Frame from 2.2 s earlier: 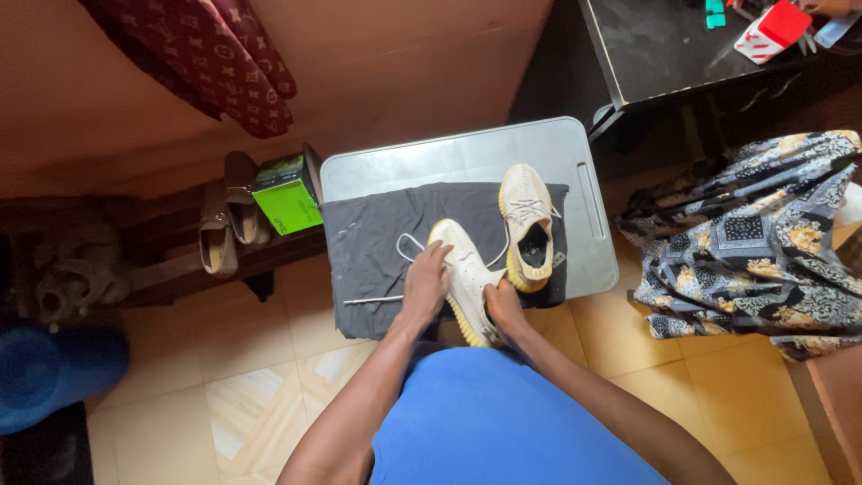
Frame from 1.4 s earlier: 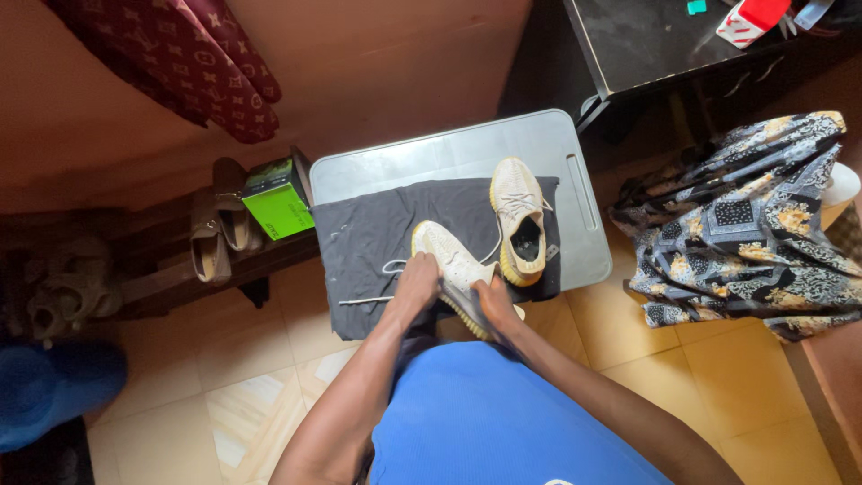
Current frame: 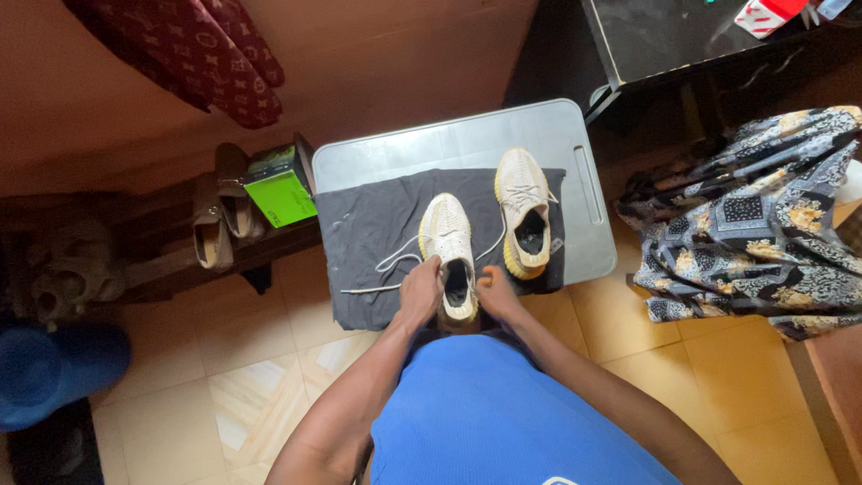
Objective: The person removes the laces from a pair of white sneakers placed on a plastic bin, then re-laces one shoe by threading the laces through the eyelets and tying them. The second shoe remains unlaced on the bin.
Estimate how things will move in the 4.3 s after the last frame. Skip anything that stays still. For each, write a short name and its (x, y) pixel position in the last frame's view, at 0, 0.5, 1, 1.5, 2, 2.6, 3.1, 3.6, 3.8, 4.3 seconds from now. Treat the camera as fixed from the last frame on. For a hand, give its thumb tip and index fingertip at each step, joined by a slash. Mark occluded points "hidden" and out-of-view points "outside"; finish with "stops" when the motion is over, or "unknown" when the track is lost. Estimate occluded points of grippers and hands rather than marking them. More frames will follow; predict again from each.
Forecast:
white shoelace: (396, 263) (390, 253) (384, 256) (389, 262) (383, 262) (382, 263) (370, 260) (388, 280) (396, 279) (397, 280)
left hand: (439, 270)/(437, 270) (426, 256)/(423, 263) (410, 250)/(427, 269) (346, 264)/(364, 274) (435, 256)/(438, 254) (443, 274)/(451, 275) (405, 248)/(405, 246) (440, 280)/(438, 284) (447, 284)/(447, 282) (443, 277)/(448, 265)
right hand: (474, 282)/(481, 268) (447, 294)/(439, 289) (446, 278)/(436, 284) (469, 292)/(475, 296) (452, 297)/(448, 286) (436, 315)/(430, 309) (446, 289)/(445, 280) (446, 272)/(454, 257) (449, 267)/(457, 258) (448, 273)/(451, 271)

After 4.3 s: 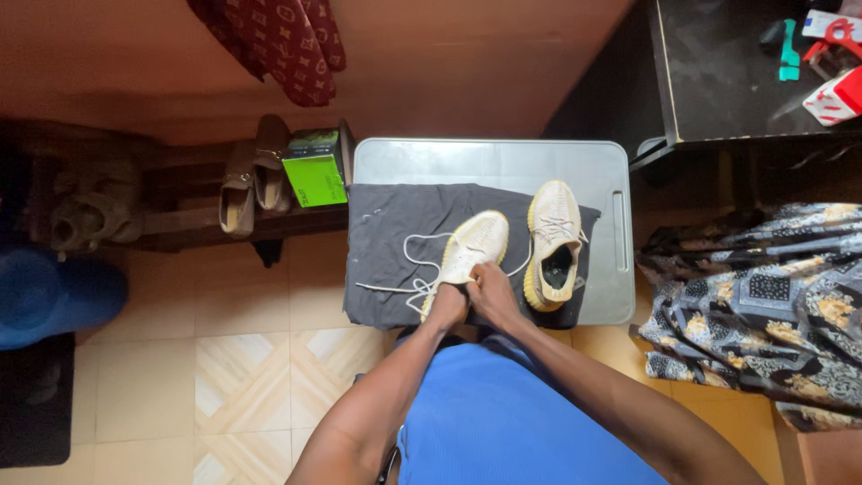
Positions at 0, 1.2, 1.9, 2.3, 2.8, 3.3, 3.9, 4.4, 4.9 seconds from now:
white sneaker with yellow sole: (466, 261) (474, 251) (480, 245) (487, 241) (474, 243) (472, 275) (501, 276) (496, 276) (506, 274)
white shoelace: (419, 276) (431, 262) (432, 253) (439, 251) (440, 252) (409, 273) (429, 278) (428, 282) (387, 285)
left hand: (463, 283)/(469, 271) (488, 279)/(488, 281) (501, 279)/(498, 280) (509, 267)/(495, 240) (495, 260)/(489, 248) (505, 293)/(500, 282) (543, 323)/(545, 316) (546, 320)/(544, 311) (479, 261)/(477, 245)
right hand: (471, 280)/(474, 278) (495, 264)/(494, 263) (510, 287)/(508, 284) (518, 292)/(511, 292) (522, 288)/(517, 287) (496, 291)/(491, 285) (519, 280)/(501, 272) (519, 293)/(506, 276) (505, 278)/(501, 265)

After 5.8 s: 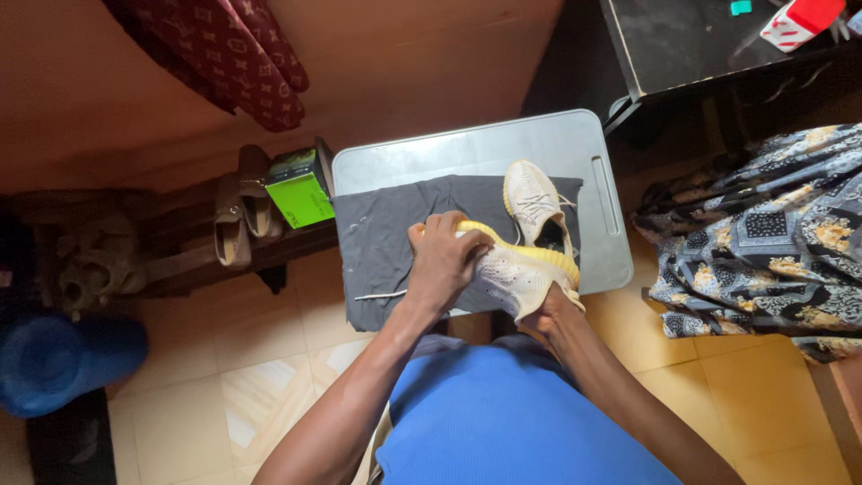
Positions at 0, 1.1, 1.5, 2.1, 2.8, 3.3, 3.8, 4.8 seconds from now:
white sneaker with yellow sole: (509, 272) (519, 283) (508, 295) (497, 300) (495, 285) (496, 295) (499, 292) (495, 304)
white shoelace: (387, 295) (466, 267) (447, 241) (451, 293) (443, 226) (441, 256) (434, 251) (463, 246)
left hand: (486, 250)/(488, 242) (457, 247)/(461, 252) (395, 207)/(402, 207) (451, 280)/(436, 296) (412, 198)/(419, 207) (463, 277)/(458, 277) (465, 254)/(458, 258) (470, 281)/(464, 278)
right hand: (515, 260)/(495, 256) (498, 281)/(488, 276) (496, 290)/(485, 285) (483, 306)/(474, 301) (503, 293)/(490, 299) (490, 301)/(478, 293) (491, 291)/(479, 283) (489, 319)/(479, 311)

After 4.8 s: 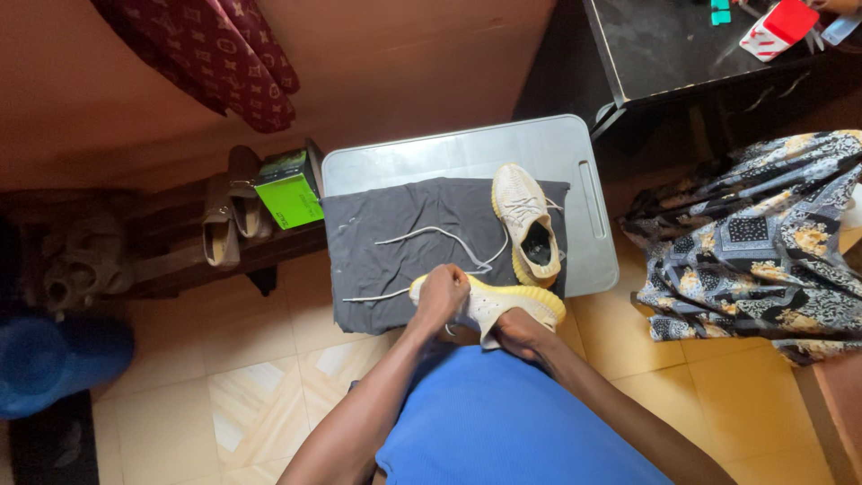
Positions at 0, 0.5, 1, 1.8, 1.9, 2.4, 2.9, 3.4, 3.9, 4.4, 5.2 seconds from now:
white sneaker with yellow sole: (489, 304) (491, 301) (492, 299) (489, 296) (488, 296) (479, 269) (474, 267) (467, 258) stops
white shoelace: (458, 245) (469, 250) (447, 234) (438, 243) (435, 238) (419, 230) (424, 206) (438, 265) (431, 284) (480, 271) (514, 271)
left hand: (464, 280)/(459, 278) (459, 275)/(454, 276) (442, 244)/(444, 250) (420, 246)/(430, 240) (420, 233)/(424, 221) (453, 235)/(468, 221) (448, 246)/(470, 222) (394, 196)/(408, 191) (484, 272)/(463, 223) (517, 289)/(491, 261) (468, 260)/(472, 264)
right hand: (483, 318)/(473, 311) (486, 318)/(473, 315) (487, 306)/(473, 292) (489, 293)/(474, 284) (485, 291)/(470, 282) (487, 269)/(481, 265) (486, 268)/(494, 252) (485, 305)/(487, 310) (502, 268)/(485, 270) (536, 255)/(525, 259) (554, 287)/(545, 284)

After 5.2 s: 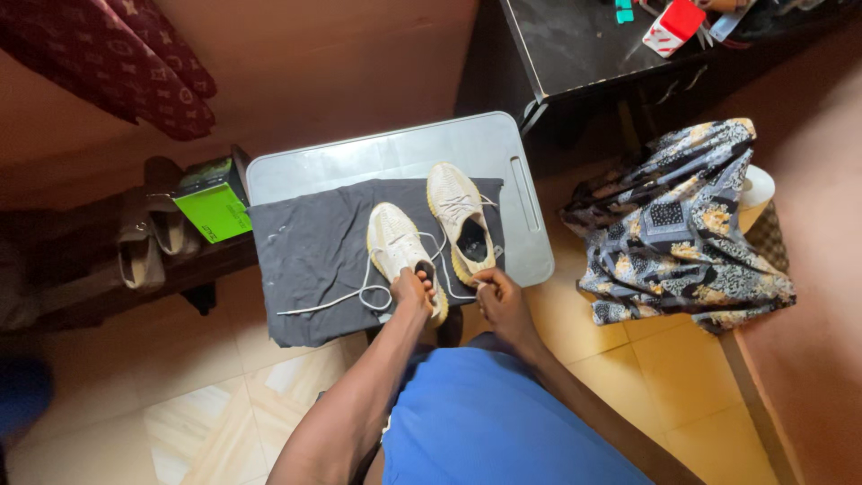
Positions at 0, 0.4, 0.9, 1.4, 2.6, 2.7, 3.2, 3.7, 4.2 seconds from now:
white sneaker with yellow sole: (405, 260) (392, 267) (386, 302) (366, 297) (361, 299) (364, 299) (366, 292) (367, 303) (365, 302)
white shoelace: (442, 273) (447, 284) (405, 288) (389, 285) (402, 327) (402, 326) (389, 255) (384, 265) (382, 262)
left hand: (407, 265)/(413, 268) (371, 274)/(374, 276) (378, 291)/(377, 300) (372, 294)/(381, 288) (352, 314)/(373, 290) (344, 302)/(368, 285) (355, 295)/(373, 281) (378, 304)/(386, 293) (374, 296)/(384, 284)
right hand: (481, 286)/(472, 284) (469, 294)/(460, 292) (443, 309)/(437, 305) (417, 298)/(415, 296) (388, 280)/(390, 273) (386, 276)/(387, 270) (389, 255)/(389, 255) (385, 287)/(384, 284) (380, 288)/(380, 281)

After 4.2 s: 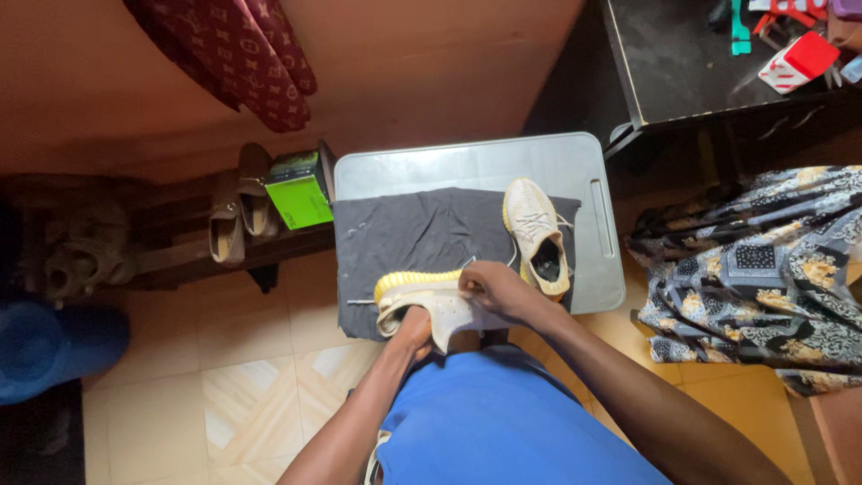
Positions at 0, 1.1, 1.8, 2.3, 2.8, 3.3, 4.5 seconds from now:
white sneaker with yellow sole: (440, 302) (427, 292) (438, 275) (445, 274) (440, 273) (442, 273) (433, 262)
white shoelace: (470, 265) (453, 253) (466, 260) (474, 261) (474, 263) (477, 261) (470, 258)
left hand: (452, 297)/(461, 287) (436, 286)/(449, 281) (421, 267)/(425, 265) (410, 248)/(411, 238) (417, 260)/(420, 257) (427, 270)/(422, 266) (390, 222)/(396, 242)
right hand: (466, 291)/(465, 284) (477, 297)/(485, 294) (492, 312)/(505, 318) (508, 271)/(503, 280) (507, 265)/(496, 266) (502, 270)/(497, 262) (486, 293)/(485, 289)

